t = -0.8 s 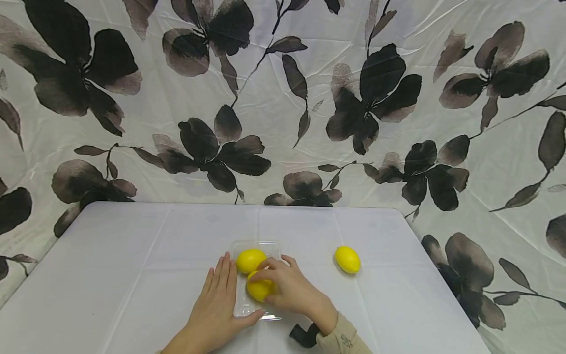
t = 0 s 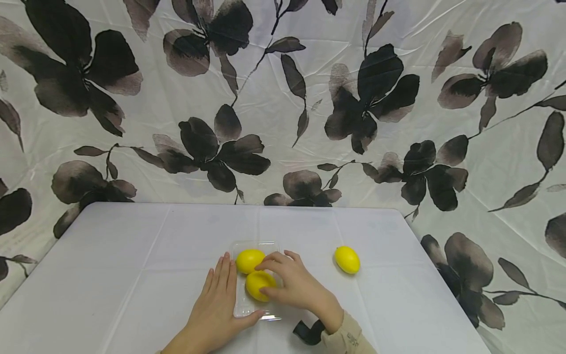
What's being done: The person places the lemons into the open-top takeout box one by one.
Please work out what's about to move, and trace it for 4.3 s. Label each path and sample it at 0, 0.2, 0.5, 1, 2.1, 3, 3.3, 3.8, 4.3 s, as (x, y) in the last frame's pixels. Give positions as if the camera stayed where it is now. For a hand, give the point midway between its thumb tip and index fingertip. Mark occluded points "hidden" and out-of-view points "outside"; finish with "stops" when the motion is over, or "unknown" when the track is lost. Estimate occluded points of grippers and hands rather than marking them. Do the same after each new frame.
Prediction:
yellow lemon: (348, 260) (348, 260) (348, 260) (348, 260) (348, 260) (347, 257) (343, 255) (322, 247) (289, 256)
right hand: (251, 278) (256, 270) (269, 256) (310, 231) (338, 247) (333, 252) (328, 249) (306, 244) (272, 253)

